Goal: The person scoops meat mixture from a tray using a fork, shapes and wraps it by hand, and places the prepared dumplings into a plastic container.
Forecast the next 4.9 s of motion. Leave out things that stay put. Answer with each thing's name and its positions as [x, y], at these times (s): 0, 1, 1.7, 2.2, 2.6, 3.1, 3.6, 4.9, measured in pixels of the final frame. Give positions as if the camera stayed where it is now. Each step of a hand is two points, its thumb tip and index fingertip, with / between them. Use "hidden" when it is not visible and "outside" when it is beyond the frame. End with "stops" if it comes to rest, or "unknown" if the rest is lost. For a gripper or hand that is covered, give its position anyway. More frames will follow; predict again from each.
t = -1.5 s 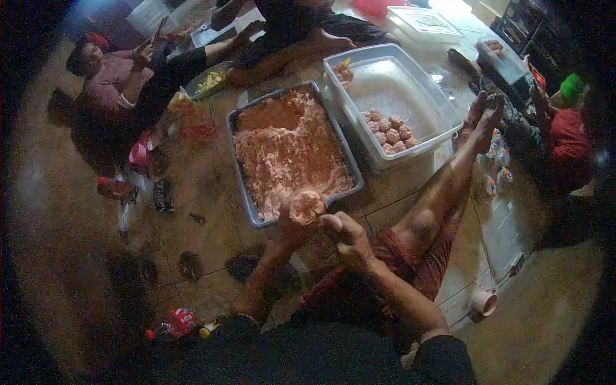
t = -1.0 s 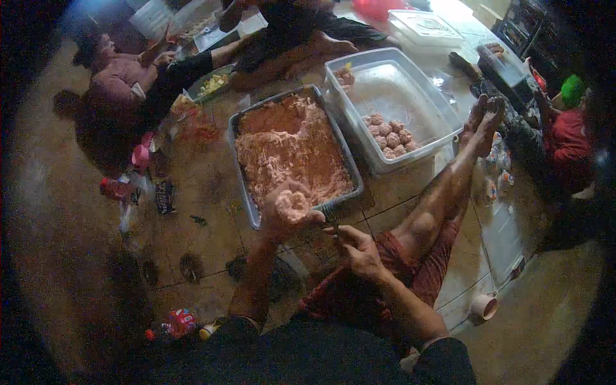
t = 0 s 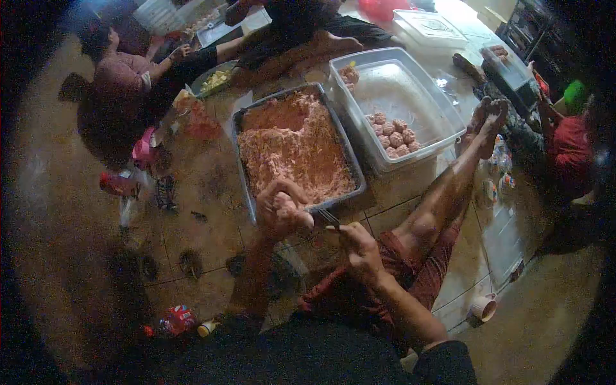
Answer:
metal fork: [332, 219] [330, 222] [327, 227] [332, 218] [349, 203] [333, 208] [316, 210] [321, 187]
meat dumpling: [284, 202] [307, 213] [309, 221] [306, 214] [300, 206] [290, 213] [292, 208] [289, 198]
left hand: [322, 215]/[310, 197] [323, 219]/[313, 209] [324, 231]/[320, 215] [325, 225]/[317, 206] [319, 214]/[311, 205] [314, 210]/[304, 204] [312, 217]/[301, 206] [312, 212]/[301, 192]
right hand: [339, 251]/[334, 224] [340, 236]/[339, 230] [336, 243]/[336, 239] [341, 234]/[341, 229] [354, 225]/[354, 219] [336, 235]/[338, 225] [335, 228]/[335, 222] [337, 202]/[337, 195]

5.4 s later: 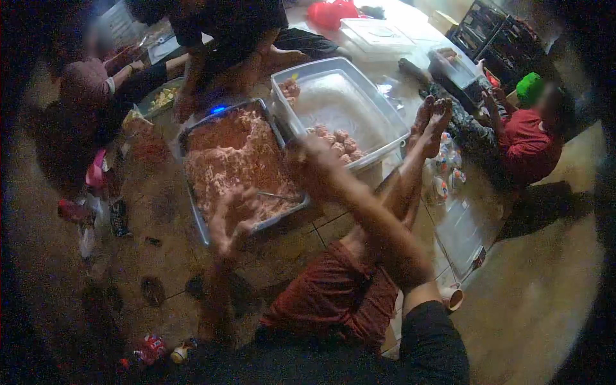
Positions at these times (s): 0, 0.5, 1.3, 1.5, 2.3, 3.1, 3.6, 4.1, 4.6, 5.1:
metal fork: [274, 195] [274, 195] [274, 195] [274, 195] [274, 195] [252, 176] [264, 228] [283, 213] [274, 214] [252, 206]
meat dumpling: [295, 152] [322, 126] [330, 127] stops
meat dumpling: [350, 144] [350, 140] [350, 133] [348, 134] [270, 237] [242, 239] [250, 231] [246, 231] [236, 234] [222, 228]
left hand: [241, 220]/[242, 191] [257, 247]/[258, 236] [256, 248]/[254, 238] [253, 251]/[251, 239] [285, 236]/[272, 208] [264, 242]/[252, 234] [264, 232]/[258, 226] [261, 238]/[251, 227] [254, 234]/[242, 229] [239, 226]/[231, 215]
right hand: [290, 164]/[289, 150] [322, 115]/[326, 118] [344, 122]/[354, 129] [344, 122]/[354, 127] [285, 188]/[286, 178] [272, 192]/[265, 181] [291, 234]/[278, 224] [289, 222]/[289, 216] [292, 228]/[291, 222] [276, 211]/[273, 206]

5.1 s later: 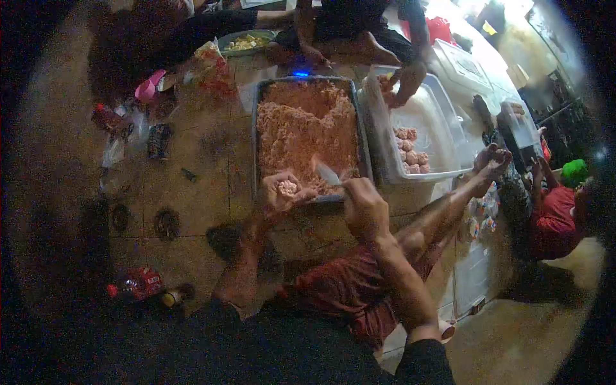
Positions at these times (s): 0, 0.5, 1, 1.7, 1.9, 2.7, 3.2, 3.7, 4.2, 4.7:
metal fork: [330, 177] [320, 203] [340, 196] [340, 170] [346, 180] [327, 195] [342, 191] [338, 188] [327, 199] [319, 193]
meat dumpling: [287, 188] [299, 194] [282, 154] [287, 159] [284, 163] [304, 196] [273, 176] [290, 185] [266, 187] [290, 193]
left hand: [309, 192]/[301, 179] [312, 200]/[307, 193] [243, 166]/[288, 142] [233, 156]/[291, 145] [261, 155]/[290, 154] [324, 196]/[317, 190] [294, 181]/[289, 168] [306, 195]/[300, 187] [284, 191]/[279, 188] [311, 199]/[310, 186]
right hand: [355, 191]/[354, 185] [349, 222]/[344, 213] [355, 222]/[356, 211] [350, 192]/[352, 187] [356, 189]/[358, 183] [350, 214]/[350, 205] [352, 211]/[350, 203] [358, 207]/[358, 198] [340, 207]/[341, 201] [342, 212]/[343, 204]

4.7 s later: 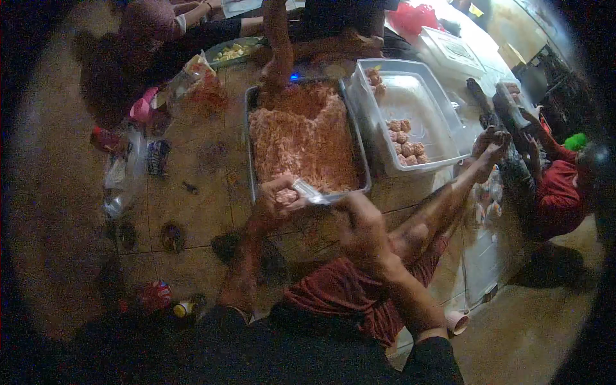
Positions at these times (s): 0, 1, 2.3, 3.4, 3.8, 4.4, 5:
metal fork: [313, 194] [319, 182] [314, 168] [341, 172] [341, 172] [341, 172] [315, 170]
meat dumpling: [286, 196] [258, 197] [295, 190] [413, 138] stops
left hand: [306, 201]/[305, 188] [279, 197]/[274, 192] [310, 199]/[305, 185] [317, 200]/[322, 188] [314, 200]/[318, 188] [331, 228]/[332, 218] [324, 235]/[331, 227]
right hand: [337, 211]/[337, 203] [338, 182]/[336, 174] [325, 178]/[328, 170] [414, 130]/[419, 122] [419, 126]/[418, 122] [418, 118]/[423, 114] [331, 168]/[331, 164]

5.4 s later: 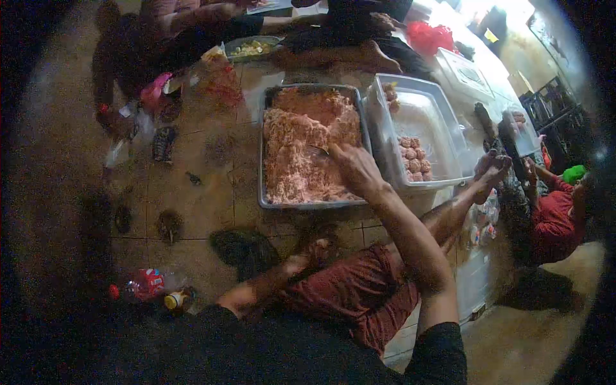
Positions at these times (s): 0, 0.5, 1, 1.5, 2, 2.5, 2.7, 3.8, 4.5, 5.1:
metal fork: [321, 148] [301, 177] [311, 170] [340, 166] [333, 189] [320, 205] [325, 203] [330, 198] [346, 187] [340, 194]
round dumpling wrapper: hidden [320, 238] [323, 234] [330, 212] [317, 183] [302, 193] [295, 193] [307, 201] [318, 204] [295, 182]
left hand: [330, 242]/[335, 239] [329, 236]/[324, 231] [331, 239]/[330, 233] [305, 203]/[324, 200] [273, 163]/[323, 156] [258, 168]/[298, 156] [265, 170]/[304, 161] [276, 170]/[328, 178] [292, 169]/[323, 178] [309, 187]/[311, 175]
right hand: [341, 166]/[331, 149] [312, 180]/[304, 173] [322, 177]/[313, 169] [352, 172]/[353, 165] [348, 205]/[345, 193] [342, 219]/[339, 210] [347, 219]/[344, 212] [353, 218]/[346, 202] [337, 206]/[334, 195] [340, 210]/[330, 205]

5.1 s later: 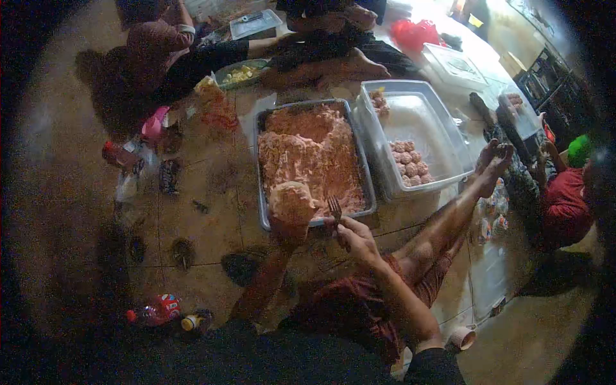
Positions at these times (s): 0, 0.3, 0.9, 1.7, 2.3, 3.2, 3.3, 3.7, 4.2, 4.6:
metal fork: [335, 210] [338, 208] [325, 213] [333, 213] [336, 215] [317, 220] [320, 221] [331, 226] [332, 222] [318, 222]
round dumpling wrapper: [292, 202] [314, 204] [293, 199] [289, 205] [289, 201] [304, 213] [302, 208] [287, 206] [285, 202] [303, 210]
left hand: [305, 205]/[308, 193] [318, 210]/[315, 194] [303, 201]/[303, 188] [311, 217]/[312, 205] [315, 221]/[308, 201] [325, 213]/[313, 200] [330, 215]/[317, 200] [309, 206]/[298, 194] [317, 215]/[304, 201] [320, 213]/[309, 209]
right hand: [337, 225]/[328, 221] [336, 210]/[331, 203] [330, 227]/[323, 222] [337, 229]/[328, 227] [339, 232]/[333, 229] [327, 253]/[326, 232] [324, 246]/[325, 222] [336, 247]/[329, 238] [341, 240]/[338, 229] [336, 236]/[335, 227]

